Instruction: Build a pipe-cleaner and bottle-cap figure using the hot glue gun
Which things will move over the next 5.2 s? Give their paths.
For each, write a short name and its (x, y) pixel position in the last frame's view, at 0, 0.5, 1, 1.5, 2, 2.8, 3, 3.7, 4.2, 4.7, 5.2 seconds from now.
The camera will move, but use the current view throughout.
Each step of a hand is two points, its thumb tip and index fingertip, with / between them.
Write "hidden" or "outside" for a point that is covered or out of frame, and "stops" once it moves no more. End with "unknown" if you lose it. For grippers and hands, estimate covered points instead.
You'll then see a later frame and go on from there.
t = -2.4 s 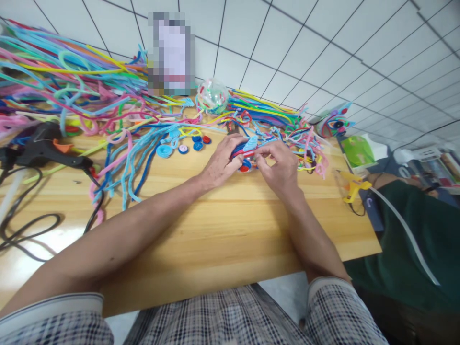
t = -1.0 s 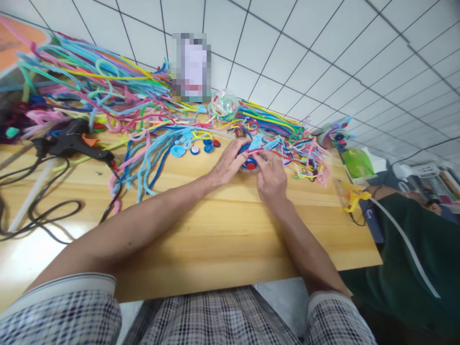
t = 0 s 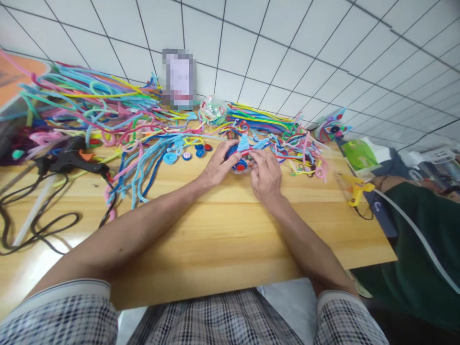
blue and red pipe-cleaner figure: (241, 155) (241, 155) (242, 157) (242, 160) (245, 159) (257, 148) (252, 143) (254, 140) (256, 139) (260, 140) (262, 143)
left hand: (241, 155)/(241, 143) (242, 156)/(241, 145) (244, 157)/(242, 147) (243, 158)/(241, 146) (246, 159)/(243, 143) (262, 164)/(259, 125) (261, 156)/(251, 123) (258, 156)/(246, 112) (261, 160)/(247, 108) (264, 163)/(248, 113) (267, 167)/(252, 118)
right hand: (256, 167)/(246, 152) (256, 167)/(245, 153) (258, 167)/(250, 154) (252, 171)/(252, 156) (251, 175)/(259, 152) (266, 171)/(282, 141) (264, 169)/(278, 138) (261, 170)/(292, 136) (262, 169)/(296, 134) (268, 176)/(293, 140) (270, 172)/(288, 145)

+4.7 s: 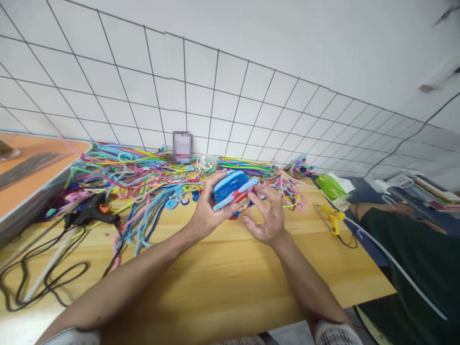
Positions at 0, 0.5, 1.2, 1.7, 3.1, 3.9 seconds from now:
blue and red pipe-cleaner figure: (234, 192) (236, 193) (238, 191) (235, 189) (231, 208) (229, 207)
left hand: (238, 207)/(226, 175) (240, 210)/(230, 177) (241, 210)/(233, 174) (239, 204)/(229, 174) (236, 201)/(237, 189) (231, 207)/(231, 200)
right hand: (244, 215)/(249, 194) (245, 212)/(248, 196) (250, 208)/(251, 191) (246, 206)/(248, 189) (236, 218)/(235, 204) (245, 215)/(235, 209)

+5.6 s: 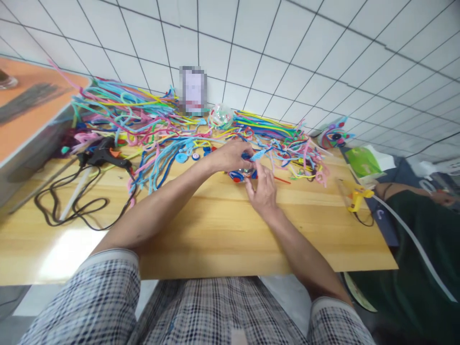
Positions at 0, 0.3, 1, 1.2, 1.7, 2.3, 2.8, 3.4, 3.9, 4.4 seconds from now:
left hand: (250, 164)/(250, 159) (244, 163)/(243, 150) (234, 170)/(234, 160) (236, 170)/(234, 160) (238, 170)/(234, 160) (238, 171)/(234, 161) (238, 171)/(236, 159) stops
right hand: (247, 178)/(257, 158) (248, 178)/(246, 160) (248, 176)/(244, 164) (248, 177)/(244, 164) (249, 177)/(245, 163) (246, 182)/(244, 164) (243, 182)/(244, 163) (243, 183)/(244, 163) (241, 182)/(243, 164) (241, 184)/(240, 168)

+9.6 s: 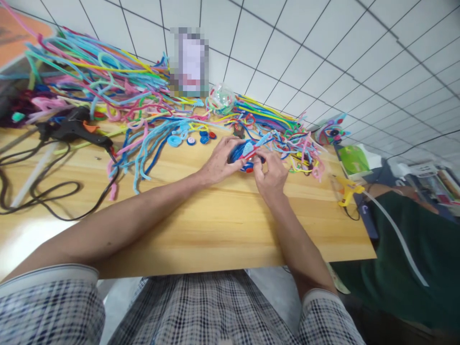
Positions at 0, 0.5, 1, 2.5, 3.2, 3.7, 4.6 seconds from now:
right hand: (258, 159)/(252, 153) (256, 154)/(254, 154) (256, 155)/(256, 154) (252, 157)/(254, 153) (250, 158)/(254, 154) (246, 160)/(252, 155) (248, 165)/(255, 156)

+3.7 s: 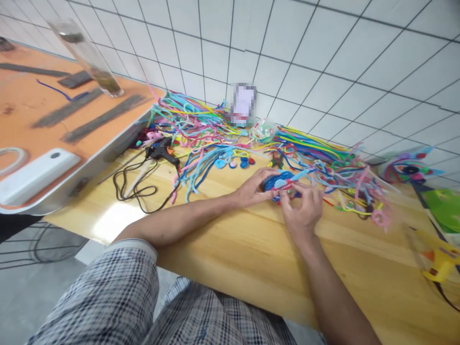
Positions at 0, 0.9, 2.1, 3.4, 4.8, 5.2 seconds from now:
right hand: (282, 189)/(288, 186) (282, 194)/(291, 187) (290, 189)/(291, 181) (287, 197)/(293, 182) (280, 202)/(289, 182) (277, 202)/(283, 183)

